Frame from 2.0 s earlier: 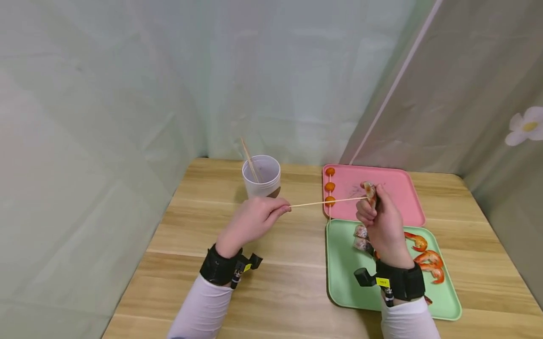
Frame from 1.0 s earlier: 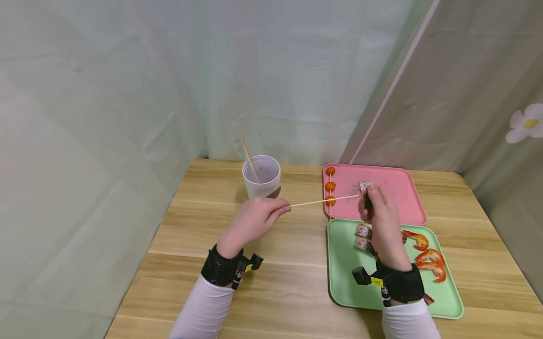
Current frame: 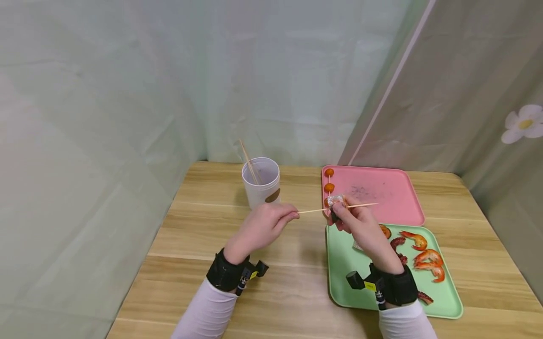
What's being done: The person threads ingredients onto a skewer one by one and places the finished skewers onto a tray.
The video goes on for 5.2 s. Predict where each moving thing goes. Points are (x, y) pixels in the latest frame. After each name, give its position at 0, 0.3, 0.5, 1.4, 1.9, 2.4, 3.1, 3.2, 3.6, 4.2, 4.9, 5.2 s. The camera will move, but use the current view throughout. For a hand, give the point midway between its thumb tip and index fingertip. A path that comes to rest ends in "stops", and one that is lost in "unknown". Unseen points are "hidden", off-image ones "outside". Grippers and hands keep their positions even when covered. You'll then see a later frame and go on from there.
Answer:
wooden skewer: (331, 209) (331, 209) (341, 215) (343, 214) (338, 208) (330, 201) (325, 197) stops
fish chunk with dark skin: (335, 207) (333, 209) (313, 218) (312, 217) (309, 214) (302, 209) (297, 205) stops
left hand: (289, 217) (291, 219) (297, 224) (296, 226) (291, 223) (282, 217) (279, 213) stops
right hand: (323, 208) (318, 214) (305, 220) (299, 223) (296, 228) (326, 230) (351, 245) (352, 245) (357, 246) (356, 248) (352, 252) (349, 253)

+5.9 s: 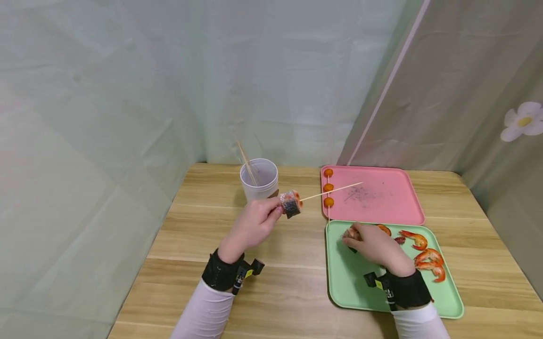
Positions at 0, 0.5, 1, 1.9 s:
wooden skewer: (318, 195) (322, 200) (331, 210) (332, 210)
fish chunk with dark skin: (290, 203) (295, 208) (300, 215) (301, 215)
fish chunk with dark skin: (350, 239) (366, 210) (383, 203) (374, 205)
left hand: (273, 212) (276, 215) (282, 222) (282, 222)
right hand: (340, 241) (358, 207) (372, 195) (367, 203)

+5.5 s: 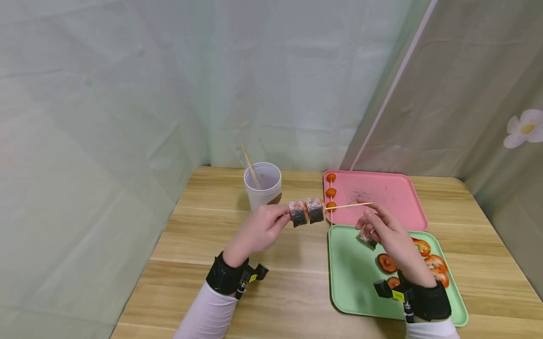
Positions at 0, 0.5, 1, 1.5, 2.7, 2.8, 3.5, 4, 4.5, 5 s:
fish chunk with dark skin: (367, 239) (367, 239) (367, 237) (365, 237) (363, 236) (363, 232) (393, 212) (388, 212) (385, 213) (383, 213)
right hand: (353, 207) (359, 221) (356, 236) (356, 239) (351, 236) (349, 228) (385, 206) (383, 205) (379, 203) (377, 203)

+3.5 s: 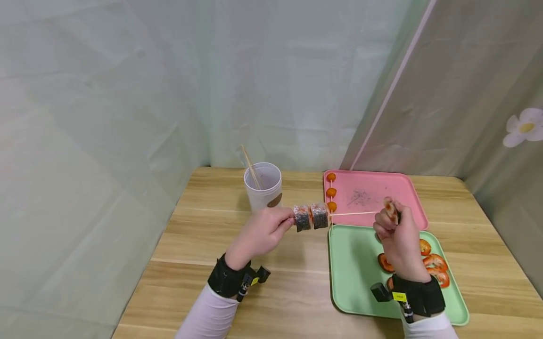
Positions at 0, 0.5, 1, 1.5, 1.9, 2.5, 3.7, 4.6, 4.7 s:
wooden skewer: (334, 215) (333, 215) (333, 215) (333, 216) (334, 215) (334, 213) (334, 218) (334, 199) (335, 195)
fish chunk with dark skin: (302, 218) (302, 218) (302, 219) (302, 218) (303, 219) (303, 216) (304, 218) (309, 209) (313, 207)
fish chunk with dark skin: (320, 217) (320, 217) (320, 217) (320, 216) (319, 217) (320, 215) (322, 217) (325, 203) (328, 200)
fish chunk with dark skin: (391, 211) (386, 211) (383, 211) (381, 212) (379, 215) (363, 213) (342, 217) (343, 198) (345, 193)
left hand: (284, 224) (284, 224) (284, 224) (284, 224) (284, 224) (285, 222) (286, 223) (293, 216) (296, 214)
right hand: (384, 205) (381, 204) (378, 202) (376, 202) (375, 202) (351, 206) (334, 209) (379, 190) (382, 190)

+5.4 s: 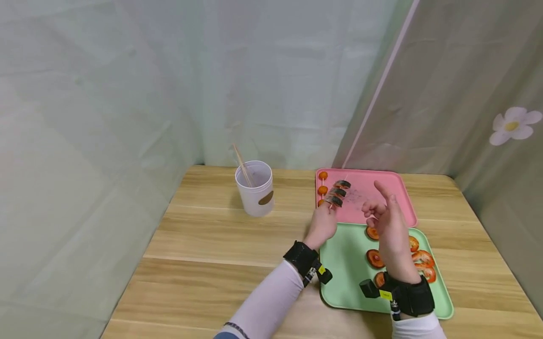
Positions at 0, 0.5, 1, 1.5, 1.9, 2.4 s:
left hand: (324, 207) (334, 214) (337, 208) (332, 216) (334, 223) (334, 216)
right hand: (374, 187) (372, 188) (374, 188) (365, 191) (362, 192) (359, 193)

